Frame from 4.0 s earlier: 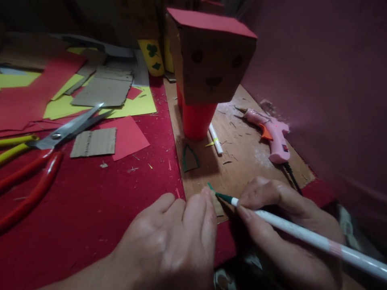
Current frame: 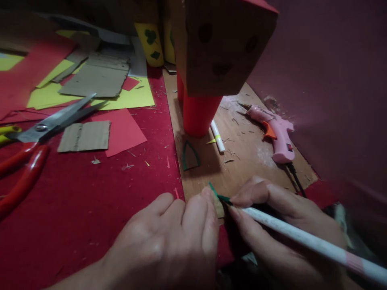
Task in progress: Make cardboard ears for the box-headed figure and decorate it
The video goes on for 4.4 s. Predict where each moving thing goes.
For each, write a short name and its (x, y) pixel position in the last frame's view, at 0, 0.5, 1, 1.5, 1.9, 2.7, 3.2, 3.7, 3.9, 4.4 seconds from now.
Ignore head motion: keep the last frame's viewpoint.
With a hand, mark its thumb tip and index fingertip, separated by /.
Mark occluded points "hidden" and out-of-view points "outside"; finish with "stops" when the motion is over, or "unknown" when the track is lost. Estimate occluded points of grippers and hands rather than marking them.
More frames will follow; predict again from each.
white brush marker with green tip: (310, 239) (314, 242) (316, 244) (314, 242) (309, 239) (316, 244) (321, 232) (324, 253) (324, 258) (328, 253)
left hand: (208, 218)/(208, 208) (208, 215)/(208, 204) (207, 219)/(208, 205) (207, 214)/(207, 203) (205, 221)/(206, 206) (205, 219)/(206, 205) (201, 220)/(207, 203) (205, 218)/(209, 199) stops
right hand: (240, 204)/(238, 214) (241, 205)/(241, 217) (242, 205)/(244, 219) (239, 205)/(244, 221) (234, 203)/(238, 214) (239, 209)/(245, 227) (241, 206)/(254, 212) (245, 214)/(256, 224) (246, 214)/(255, 230) (251, 211)/(258, 232)

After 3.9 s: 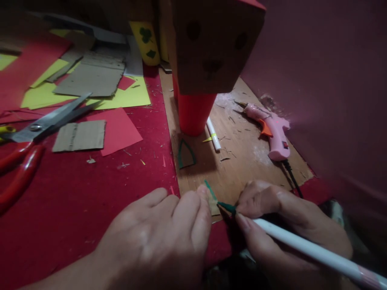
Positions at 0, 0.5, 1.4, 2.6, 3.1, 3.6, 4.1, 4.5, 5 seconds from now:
white brush marker with green tip: (314, 251) (318, 247) (309, 233) (313, 238) (313, 237) (315, 243) (316, 244) (317, 237) (315, 239)
left hand: (202, 213)/(205, 197) (198, 220)/(205, 194) (194, 216)/(207, 194) (197, 212)/(205, 193) (198, 219)/(205, 196) (199, 216)/(207, 192) (198, 219)/(205, 197) (198, 216)/(206, 195) (201, 215)/(206, 195)
right hand: (241, 211)/(249, 226) (245, 208)/(251, 228) (238, 204)/(243, 219) (240, 208)/(248, 226) (238, 208)/(248, 223) (242, 211)/(252, 231) (240, 215)/(250, 232) (239, 210)/(251, 226) (238, 208)/(248, 223)

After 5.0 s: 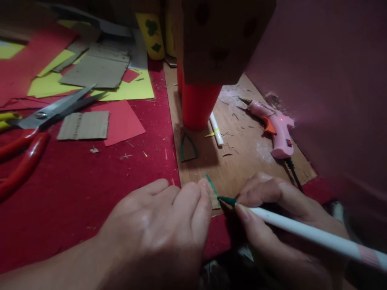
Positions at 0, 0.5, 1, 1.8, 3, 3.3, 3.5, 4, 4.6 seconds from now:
white brush marker with green tip: (317, 235) (315, 238) (319, 237) (316, 238) (320, 239) (318, 241) (325, 238) (320, 239) (323, 230)
left hand: (201, 207)/(207, 189) (200, 206)/(207, 186) (201, 207)/(206, 190) (197, 207)/(206, 190) (199, 203)/(204, 192) (201, 201)/(203, 197) (200, 202)/(202, 199) (201, 204)/(204, 193) (193, 203)/(202, 197)
right hand: (238, 204)/(248, 218) (240, 202)/(245, 216) (241, 202)/(249, 216) (241, 204)/(247, 218) (243, 211)/(252, 228) (243, 212)/(253, 229) (244, 210)/(255, 227) (242, 206)/(253, 225) (242, 205)/(254, 222)

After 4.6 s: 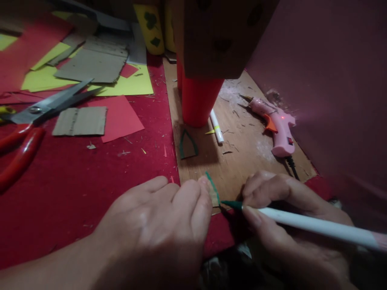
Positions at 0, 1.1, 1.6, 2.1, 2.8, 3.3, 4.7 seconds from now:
white brush marker with green tip: (325, 228) (318, 234) (318, 226) (320, 231) (315, 227) (308, 224) (320, 231)
left hand: (193, 201)/(202, 195) (196, 199)/(203, 195) (196, 200)/(202, 195) (200, 200)/(202, 190) (200, 200)/(200, 195) (199, 204)/(204, 188) (194, 198)/(204, 184)
right hand: (242, 202)/(255, 220) (241, 205)/(251, 222) (239, 200)/(252, 218) (241, 207)/(252, 225) (236, 198)/(247, 214) (232, 195)/(239, 207) (242, 208)/(256, 226)

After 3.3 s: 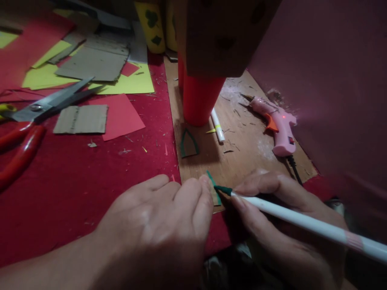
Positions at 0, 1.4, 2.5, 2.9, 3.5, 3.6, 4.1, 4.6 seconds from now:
white brush marker with green tip: (310, 223) (321, 230) (312, 228) (318, 237) (315, 230) (313, 232) (310, 227) (306, 224)
right hand: (233, 194)/(240, 206) (243, 207)/(257, 225) (238, 200)/(248, 213) (240, 206)/(250, 223) (241, 201)/(251, 215) (240, 201)/(247, 214) (237, 197)/(242, 209) (233, 195)/(237, 208)

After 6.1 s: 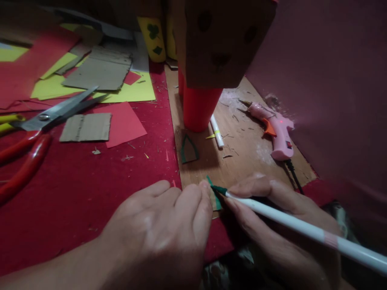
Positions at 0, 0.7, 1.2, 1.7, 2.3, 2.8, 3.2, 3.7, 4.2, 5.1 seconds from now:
white brush marker with green tip: (295, 222) (297, 219) (304, 208) (296, 209) (294, 211) (288, 209) (285, 206) (305, 208) (312, 218) (303, 214)
left hand: (201, 210)/(209, 190) (203, 214)/(208, 194) (201, 215)/(206, 193) (201, 210)/(206, 194) (204, 210)/(204, 201) (204, 211)/(205, 203) (202, 215)/(205, 198) (200, 215)/(206, 196) stops
right hand: (227, 198)/(232, 204) (230, 196)/(231, 200) (229, 188)/(236, 199) (228, 189)/(235, 202) (225, 189)/(234, 202) (224, 187)/(230, 198) (222, 185)/(225, 195) (231, 185)/(238, 194) (235, 195)/(246, 212) (232, 191)/(239, 206)

